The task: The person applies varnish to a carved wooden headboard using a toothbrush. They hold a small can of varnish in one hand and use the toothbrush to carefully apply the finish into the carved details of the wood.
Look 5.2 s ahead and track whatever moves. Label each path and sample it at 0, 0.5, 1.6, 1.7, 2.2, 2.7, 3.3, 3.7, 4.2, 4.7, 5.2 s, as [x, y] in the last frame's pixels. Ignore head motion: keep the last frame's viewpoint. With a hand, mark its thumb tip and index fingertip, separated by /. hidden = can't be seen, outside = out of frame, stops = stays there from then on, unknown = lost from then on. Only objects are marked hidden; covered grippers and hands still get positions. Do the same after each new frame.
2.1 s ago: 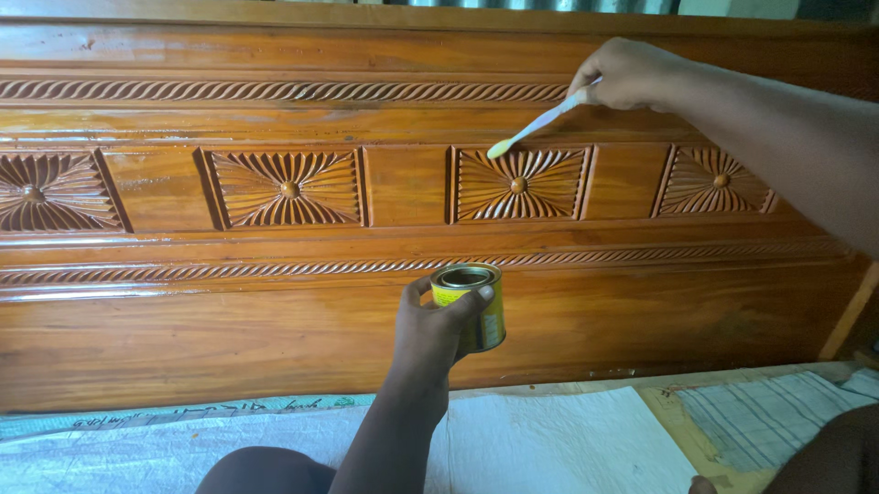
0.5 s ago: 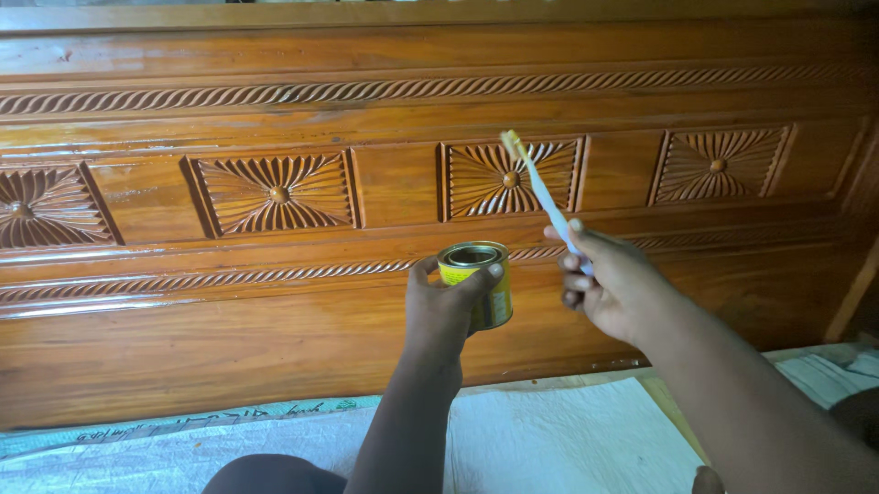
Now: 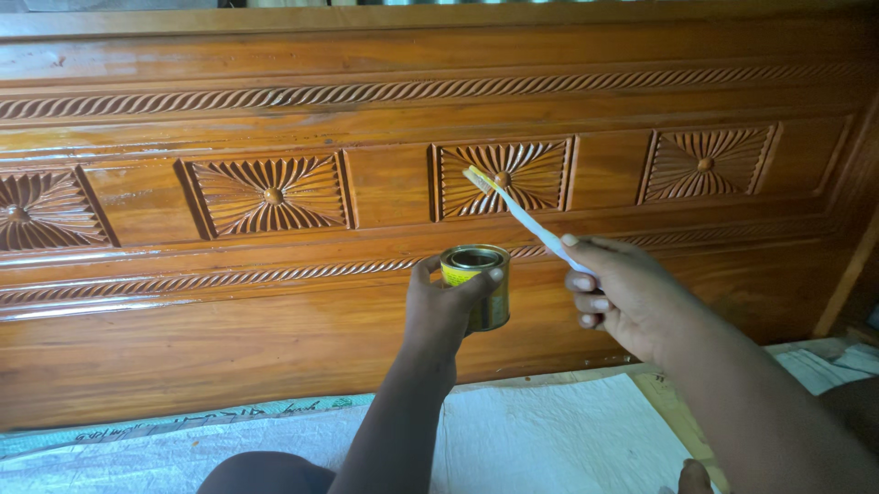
small yellow varnish can: [475, 287] [479, 307] [489, 298] [486, 299] [462, 323] [458, 351] [449, 353] [447, 347] [446, 349] stops
lavender toothbrush with yellow head: [530, 224] [515, 207] [336, 175] [357, 174] [502, 246] [496, 315] [500, 325] [501, 334] [500, 338] [496, 335] [486, 355]
left hand: [497, 274]/[451, 258] [498, 298]/[462, 275] [508, 288]/[468, 266] [505, 288]/[466, 268] [477, 317]/[444, 297] [474, 351]/[446, 324] [464, 349]/[437, 326] [461, 343]/[430, 325] [461, 343]/[430, 324] [458, 347]/[431, 327] [462, 350]/[435, 328]
right hand: [570, 240]/[555, 259] [555, 200]/[554, 202] [374, 157]/[383, 164] [396, 157]/[404, 166] [545, 231]/[546, 238] [513, 309]/[520, 312] [524, 323]/[530, 325] [525, 344]/[526, 343] [521, 351]/[525, 349] [520, 352]/[517, 345] [512, 370]/[509, 371]

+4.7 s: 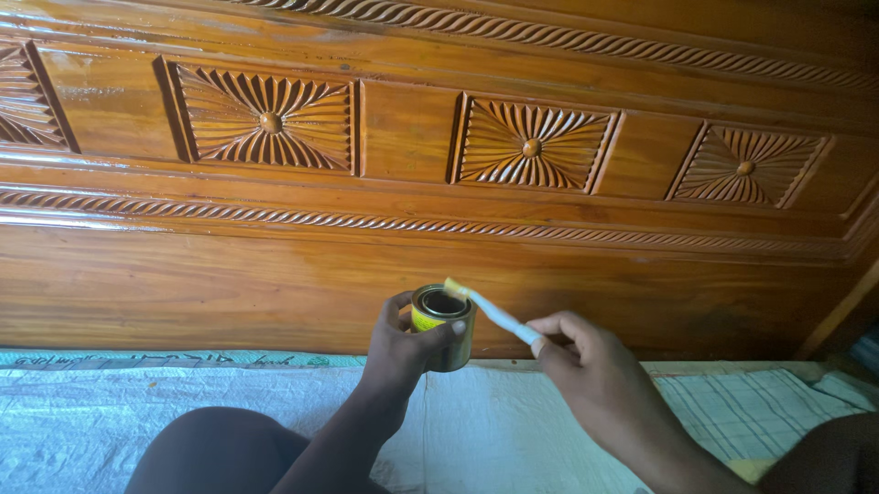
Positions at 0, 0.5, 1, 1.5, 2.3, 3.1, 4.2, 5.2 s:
small yellow varnish can: [442, 327] [447, 329] [446, 325] [445, 318] [440, 312] [430, 303] stops
lavender toothbrush with yellow head: [504, 318] [491, 340] [501, 329] [502, 315] [512, 317] [525, 86] [485, 96] [416, 85]
left hand: [460, 325]/[429, 296] [463, 329]/[434, 298] [463, 325]/[433, 294] [462, 318]/[433, 287] [455, 311]/[427, 281] [443, 301]/[415, 272] stops
right hand: [530, 343]/[525, 332] [519, 362]/[513, 359] [534, 351]/[527, 353] [539, 333]/[528, 339] [549, 323]/[550, 346] [565, 115]/[558, 97] [521, 114]/[513, 97] [457, 104]/[452, 86]

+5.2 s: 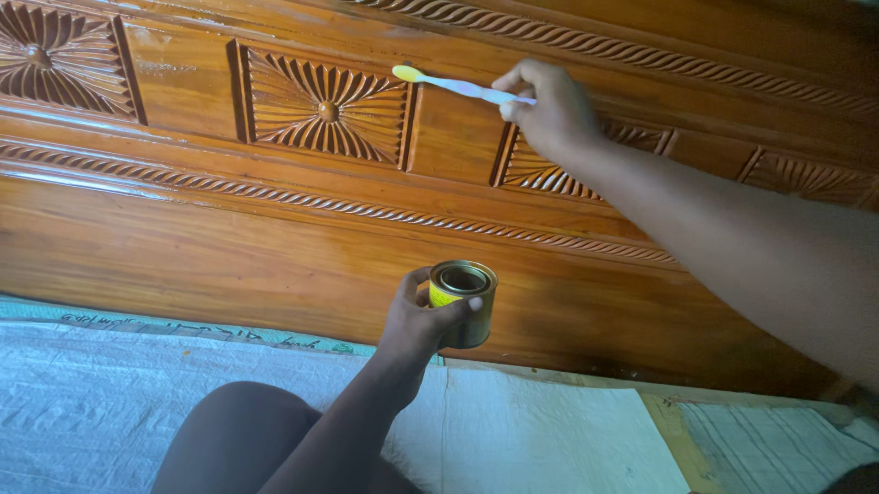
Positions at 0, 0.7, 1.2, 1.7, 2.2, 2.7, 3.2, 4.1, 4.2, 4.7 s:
small yellow varnish can: [461, 303] [459, 304] [461, 307] [468, 307] [468, 311] [475, 314] stops
lavender toothbrush with yellow head: [466, 88] [675, 139] [602, 95] [603, 96] [666, 120] [654, 116] [664, 123] [569, 121] [561, 131] [545, 179]
left hand: [476, 300]/[445, 271] [474, 299]/[445, 271] [476, 304]/[446, 273] [481, 304]/[455, 275] [484, 309]/[457, 279] [490, 313]/[461, 281] stops
right hand: [504, 109]/[501, 91] [710, 167]/[707, 151] [645, 120]/[635, 105] [639, 116]/[632, 104] [710, 149]/[703, 136] [696, 142]/[688, 131] [704, 145]/[698, 131] [604, 144]/[597, 127] [596, 167]/[592, 150] [566, 218]/[567, 203]

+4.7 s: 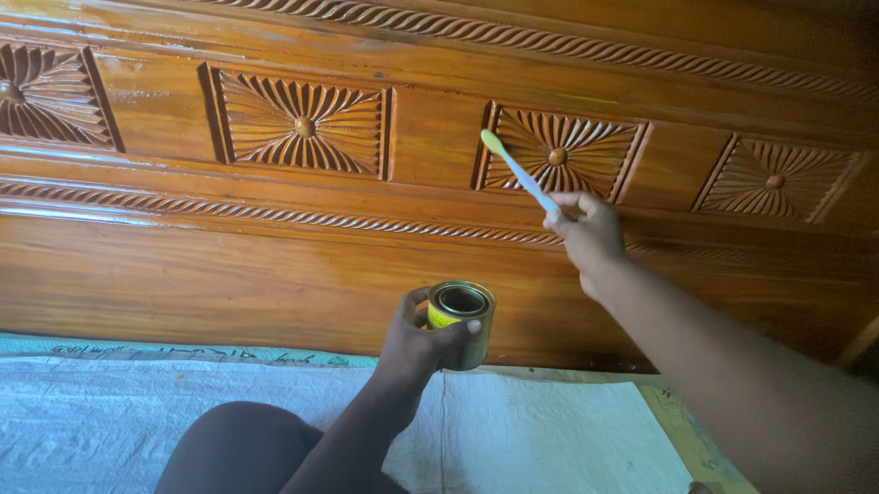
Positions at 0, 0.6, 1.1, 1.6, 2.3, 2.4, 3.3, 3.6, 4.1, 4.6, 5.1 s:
small yellow varnish can: [460, 324] [460, 327] [457, 333] [451, 334] [476, 340] [486, 342] [657, 287] [678, 261] [659, 268] [662, 274] [646, 270]
lavender toothbrush with yellow head: [525, 178] [517, 246] [452, 228] [371, 177] [486, 197] [511, 190] [646, 120] [728, 136] [738, 193] [708, 227] [696, 229]
left hand: [475, 324]/[445, 293] [475, 327]/[448, 294] [473, 333]/[446, 299] [468, 335]/[439, 299] [491, 342]/[466, 306] [501, 343]/[474, 308] [693, 288]/[638, 249] [719, 254]/[645, 224] [702, 262]/[621, 236] [708, 271]/[625, 238] [688, 267]/[606, 237]
right hand: [548, 217]/[548, 201] [544, 282]/[541, 271] [490, 250]/[483, 241] [419, 203]/[409, 190] [529, 222]/[515, 214] [555, 217]/[541, 209] [710, 131]/[689, 123] [805, 128]/[776, 131] [803, 164]/[790, 174] [739, 216]/[726, 212] [749, 211]/[736, 211]

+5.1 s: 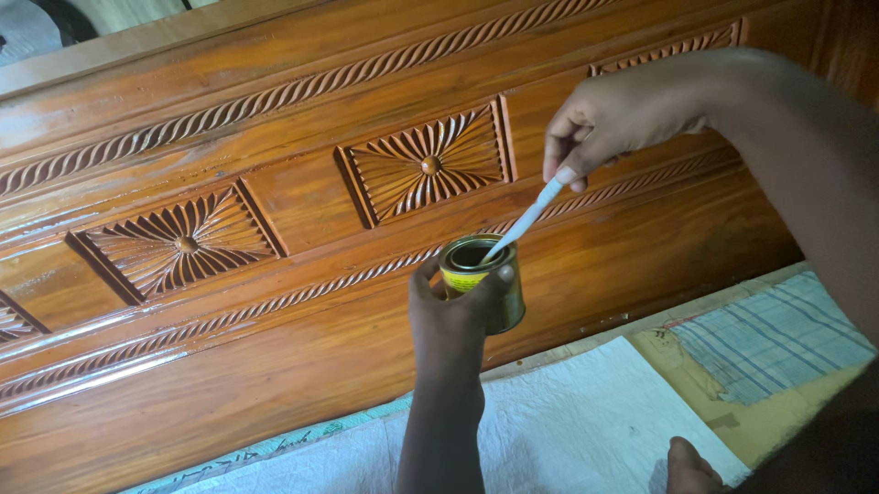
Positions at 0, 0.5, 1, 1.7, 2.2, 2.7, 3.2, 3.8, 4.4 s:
small yellow varnish can: [483, 283] [472, 279] [470, 279] [465, 292] [451, 285] [447, 241] [461, 222] [453, 220] [430, 238]
lavender toothbrush with yellow head: [526, 220] [524, 208] [519, 212] [509, 213] [495, 208] [509, 175] [536, 156] [571, 91] [577, 97]
left hand: [506, 272]/[448, 259] [488, 266]/[432, 258] [483, 263]/[441, 254] [474, 267]/[433, 264] [456, 258]/[422, 258] [459, 220]/[412, 214] [477, 200]/[429, 194] [470, 200]/[423, 193] [440, 220]/[394, 212]
right hand: [559, 186]/[560, 185] [575, 178]/[565, 181] [570, 187]/[558, 190] [549, 181]/[543, 188] [538, 173]/[534, 181] [567, 161]/[558, 164] [604, 152]/[589, 156] [626, 102]/[612, 94] [615, 99]/[606, 92]

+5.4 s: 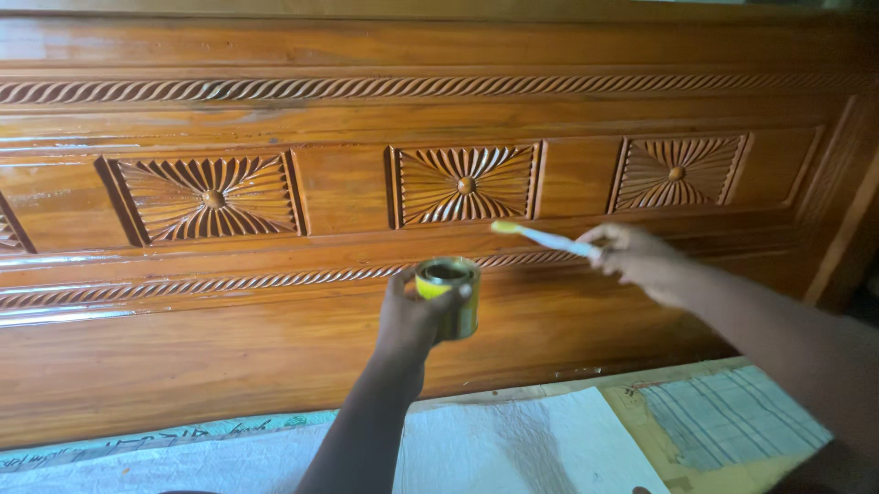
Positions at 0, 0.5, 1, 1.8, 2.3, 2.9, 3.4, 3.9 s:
small yellow varnish can: [448, 298] [443, 373] [446, 404] [442, 420] [442, 423] [446, 431] stops
lavender toothbrush with yellow head: [552, 240] [493, 346] [498, 387] [488, 403] [488, 406] [497, 413] [504, 420] [504, 420]
left hand: [464, 289]/[429, 268] [464, 377]/[432, 345] [465, 417]/[434, 381] [450, 446]/[418, 389] [449, 446]/[422, 397] [447, 441]/[416, 393] [458, 245]/[423, 225] [442, 228]/[454, 255]
right hand: [594, 260]/[580, 249] [535, 350]/[523, 352] [530, 389]/[524, 385] [522, 396]/[521, 403] [524, 403]/[519, 404] [527, 394]/[533, 402] [498, 248]/[498, 237] [485, 223]/[490, 238]

